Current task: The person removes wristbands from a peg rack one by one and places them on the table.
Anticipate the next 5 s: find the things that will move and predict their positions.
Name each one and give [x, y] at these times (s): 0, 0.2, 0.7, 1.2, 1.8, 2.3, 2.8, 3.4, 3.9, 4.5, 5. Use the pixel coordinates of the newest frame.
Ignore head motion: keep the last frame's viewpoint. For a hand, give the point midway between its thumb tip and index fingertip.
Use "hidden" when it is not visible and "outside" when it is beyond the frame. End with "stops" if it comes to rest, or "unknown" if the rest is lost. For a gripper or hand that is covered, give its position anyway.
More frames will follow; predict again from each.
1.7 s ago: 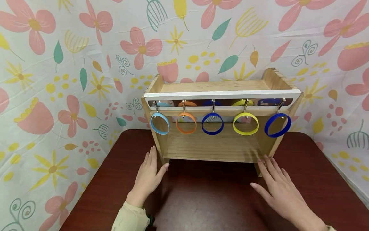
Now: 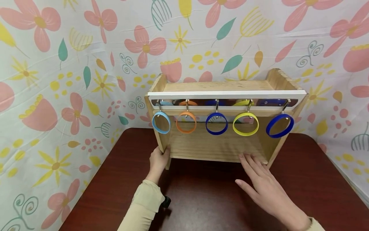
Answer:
right hand: [243, 168] [237, 167] [220, 158] [202, 149] [187, 139] [178, 137] [176, 133] [172, 131] [170, 134] [172, 131] [176, 131]

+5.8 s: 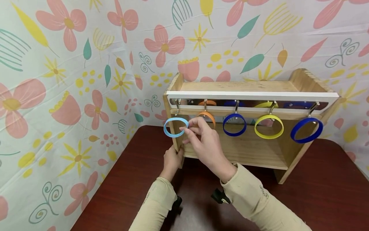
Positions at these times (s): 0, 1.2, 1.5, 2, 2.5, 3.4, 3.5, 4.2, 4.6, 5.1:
light blue wristband: [176, 127] [190, 155] [193, 159] [199, 164] [200, 173] [198, 190] stops
right hand: [191, 129] [205, 156] [208, 159] [213, 165] [213, 173] [211, 187] [211, 188] [213, 190] [214, 190] [214, 179]

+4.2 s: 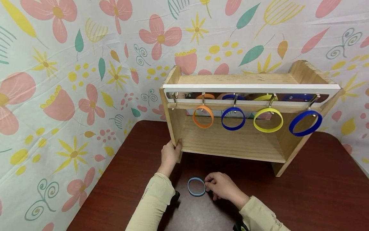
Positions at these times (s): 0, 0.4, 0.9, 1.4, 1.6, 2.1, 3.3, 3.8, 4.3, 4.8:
right hand: [211, 184] [212, 184] [212, 173] [214, 162] [215, 160] [215, 152] [216, 134] [215, 131] [213, 128] [212, 131]

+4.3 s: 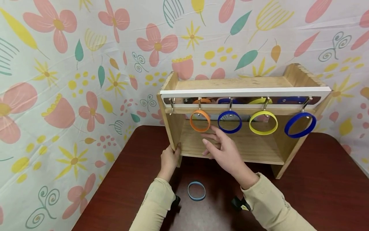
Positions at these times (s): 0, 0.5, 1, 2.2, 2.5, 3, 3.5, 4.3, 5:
orange wristband: [200, 121] [199, 122] [201, 123] [208, 140] [212, 146] [218, 158] [220, 166] [222, 173] [220, 178]
right hand: [211, 132] [209, 135] [211, 134] [222, 147] [227, 152] [232, 163] [234, 169] [236, 175] [233, 180]

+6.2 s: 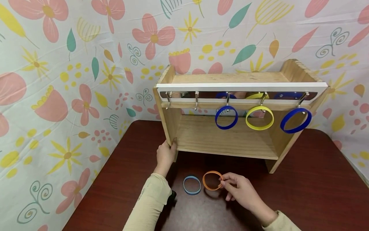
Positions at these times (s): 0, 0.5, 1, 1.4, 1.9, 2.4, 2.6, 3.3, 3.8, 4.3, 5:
orange wristband: [213, 180] [211, 186] [210, 189] stops
right hand: [226, 181] [224, 186] [222, 189] [222, 189] [225, 187] [227, 181] [227, 178] [231, 164] [231, 157] [233, 150] [236, 141]

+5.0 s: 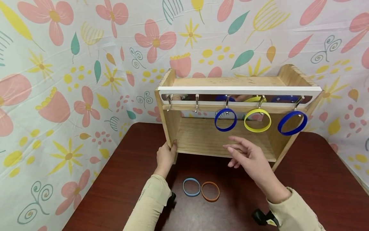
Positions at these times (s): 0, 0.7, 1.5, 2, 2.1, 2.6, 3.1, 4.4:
right hand: [235, 143] [236, 136] [234, 132] [236, 132] [236, 132] [238, 133] [238, 132] [246, 132]

